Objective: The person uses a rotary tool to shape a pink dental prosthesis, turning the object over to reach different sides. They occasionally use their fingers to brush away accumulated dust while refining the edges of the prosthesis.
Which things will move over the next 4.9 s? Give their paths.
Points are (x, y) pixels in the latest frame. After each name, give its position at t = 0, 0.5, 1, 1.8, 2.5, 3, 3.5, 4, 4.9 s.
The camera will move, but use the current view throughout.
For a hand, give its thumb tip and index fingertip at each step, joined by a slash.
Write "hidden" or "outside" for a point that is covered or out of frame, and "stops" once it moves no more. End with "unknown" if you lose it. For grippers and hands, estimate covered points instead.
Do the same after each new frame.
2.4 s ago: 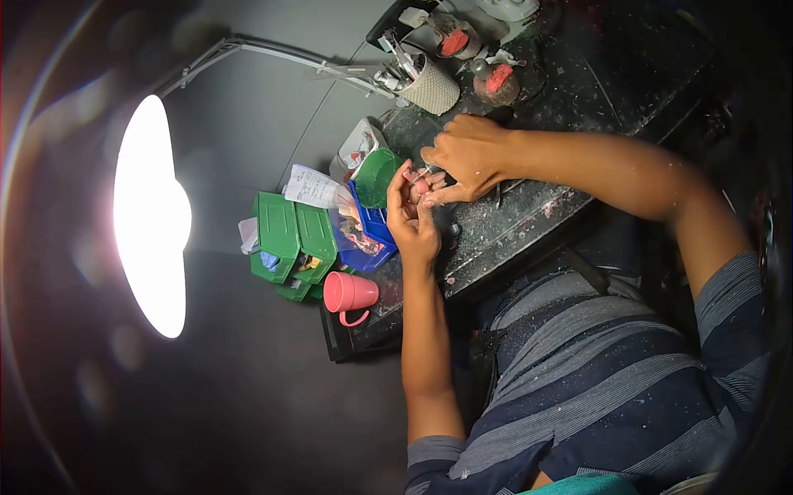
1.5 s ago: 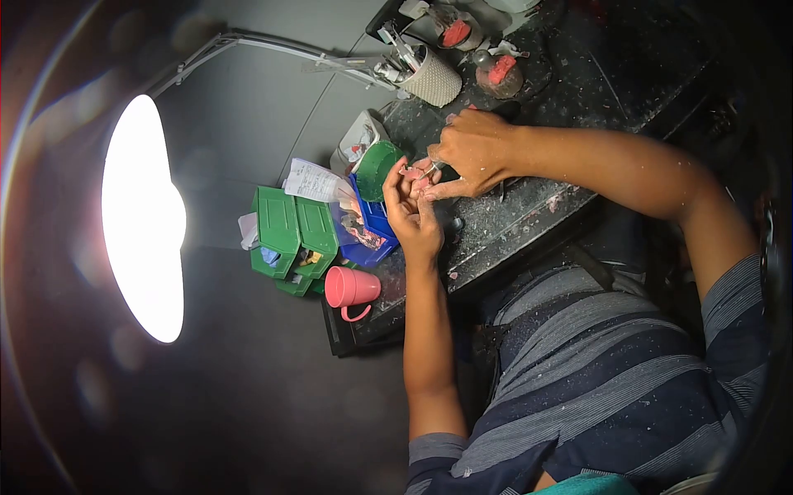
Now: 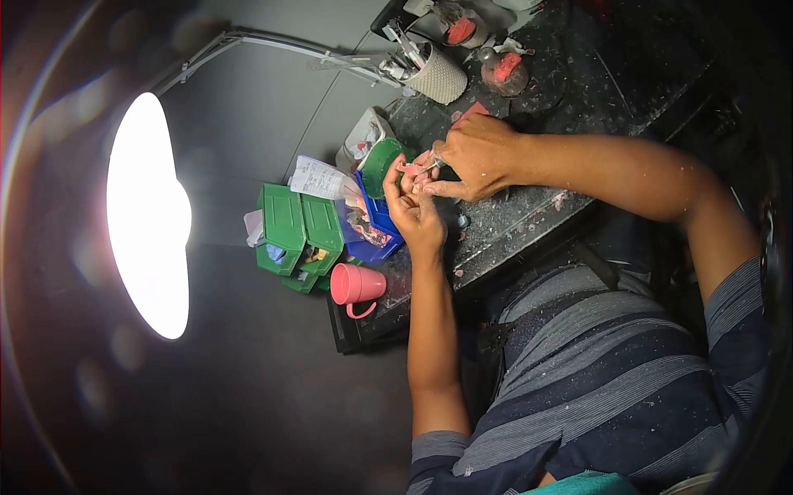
left hand: (428, 178)/(401, 157) (426, 177)/(400, 157) (427, 178)/(399, 157) (442, 179)/(414, 155) (411, 189)/(415, 157) (412, 186)/(415, 160) (411, 187)/(416, 159) (407, 187)/(416, 159) (414, 187)/(417, 159)

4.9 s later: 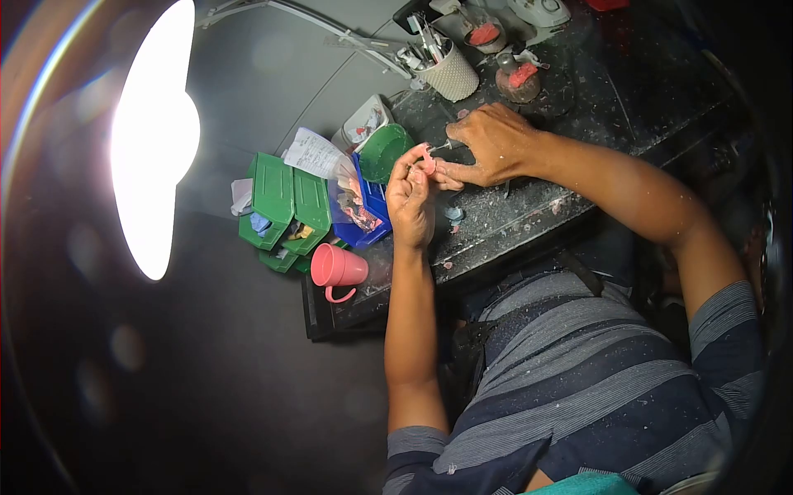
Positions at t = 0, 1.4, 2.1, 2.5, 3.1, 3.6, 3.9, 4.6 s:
left hand: (419, 171)/(424, 146) (420, 169)/(427, 146) (411, 174)/(432, 150) (405, 176)/(435, 154) stops

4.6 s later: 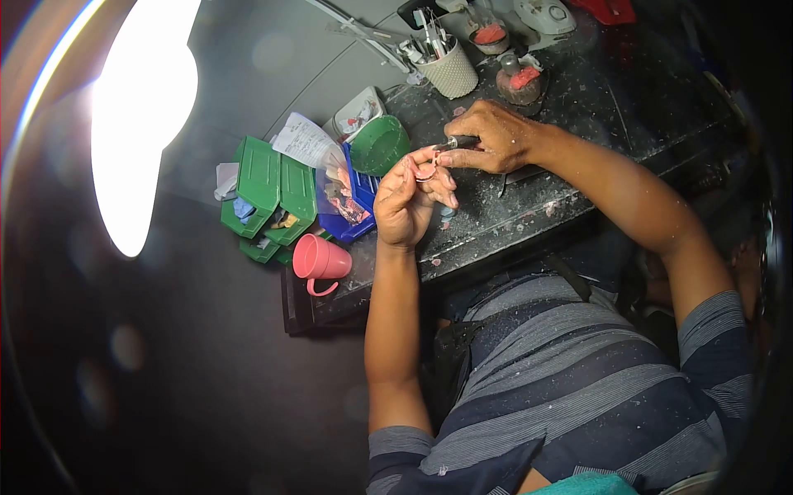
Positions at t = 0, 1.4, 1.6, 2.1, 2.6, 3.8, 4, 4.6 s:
left hand: (401, 165)/(437, 148) (418, 179)/(443, 162) (418, 180)/(444, 163) (412, 177)/(443, 163) unknown
right hand: (444, 165)/(472, 150) (454, 174)/(477, 149) (455, 175)/(478, 149) (455, 177)/(479, 149) (454, 177)/(481, 149) (458, 171)/(487, 145) (458, 170)/(487, 144) (457, 167)/(481, 143)

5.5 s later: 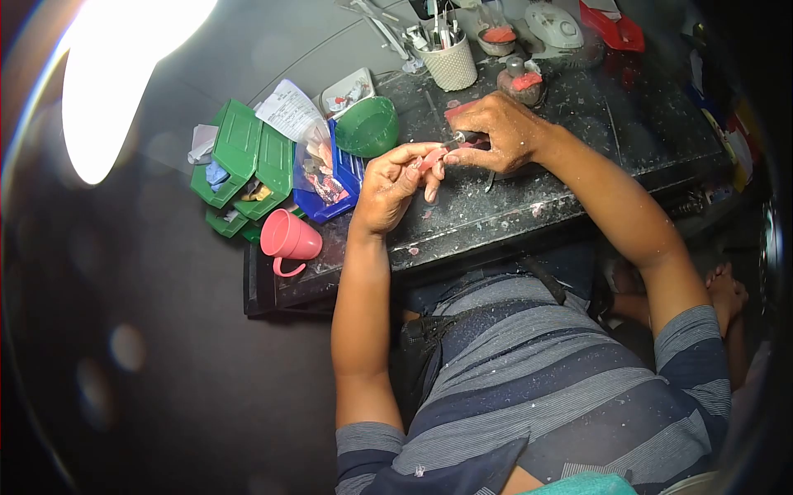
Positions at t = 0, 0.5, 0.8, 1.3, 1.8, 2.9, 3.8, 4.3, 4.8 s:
pink dental prosthesis: (432, 158) (433, 159) (432, 160) (431, 160) (423, 158) (429, 163) (419, 152) (416, 161) (419, 164)
black rotary tool handpiece: (470, 137) (471, 138) (472, 138) (470, 139) (470, 147) (458, 162) (461, 137) (459, 146) (459, 150)
left hand: (417, 167)/(441, 146) (417, 168)/(442, 147) (417, 168)/(441, 147) (417, 169)/(441, 145) (408, 152)/(434, 149) (422, 152)/(428, 157) (410, 148)/(417, 138) (408, 148)/(422, 145) (412, 154)/(425, 149)
right hand: (454, 160)/(481, 138) (453, 160)/(484, 139) (453, 160)/(477, 141) (452, 159)/(475, 143) (452, 173)/(481, 145) (447, 191)/(464, 158) (437, 156)/(435, 143) (438, 168)/(434, 150) (445, 167)/(433, 154)

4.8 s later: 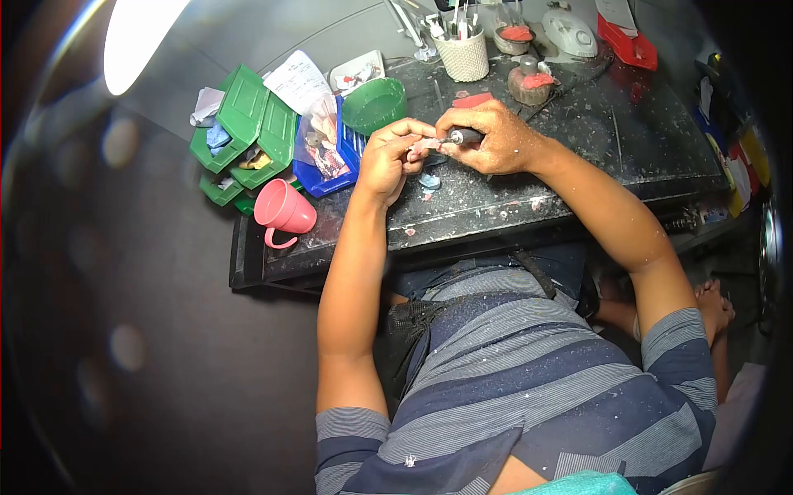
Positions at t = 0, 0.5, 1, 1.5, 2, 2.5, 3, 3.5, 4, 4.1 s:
pink dental prosthesis: (425, 146) (434, 128) (441, 150) (432, 135) stops
black rotary tool handpiece: (467, 136) (472, 126) (468, 135) (465, 115) (469, 129) (469, 130) stops
left hand: (419, 135)/(433, 132) (426, 138)/(429, 115) (448, 166)/(443, 130) (443, 151)/(431, 115) stops
right hand: (451, 151)/(441, 137) (468, 132)/(447, 119) (477, 139)/(442, 128) (454, 122)/(463, 116) (446, 174)/(477, 135) (445, 169)/(473, 136) stops

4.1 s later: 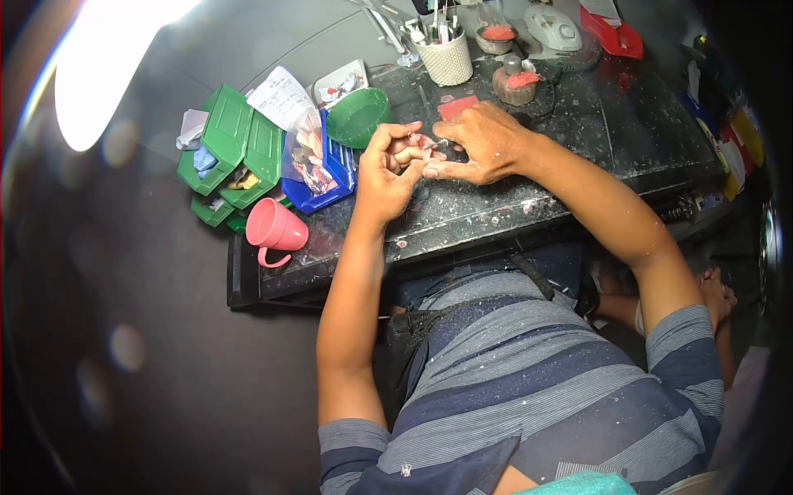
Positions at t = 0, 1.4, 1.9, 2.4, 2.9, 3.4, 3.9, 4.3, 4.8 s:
black rotary tool handpiece: (454, 144) (453, 138) (453, 141) (453, 145) (451, 147) (449, 146) (447, 143) (444, 139) (439, 128)
left hand: (429, 160)/(416, 128) (427, 160)/(417, 127) (428, 158)/(413, 126) (430, 161)/(416, 127) (433, 165)/(419, 130) (432, 161)/(415, 128) (429, 157)/(410, 124) (422, 149)/(406, 119) (412, 145)/(409, 120)
right hand: (431, 176)/(454, 144) (431, 174)/(458, 142) (428, 174)/(460, 147) (430, 177)/(457, 150) (434, 178)/(458, 143) (432, 173)/(459, 146) (428, 174)/(456, 148) (432, 169)/(454, 143) (414, 175)/(457, 141)

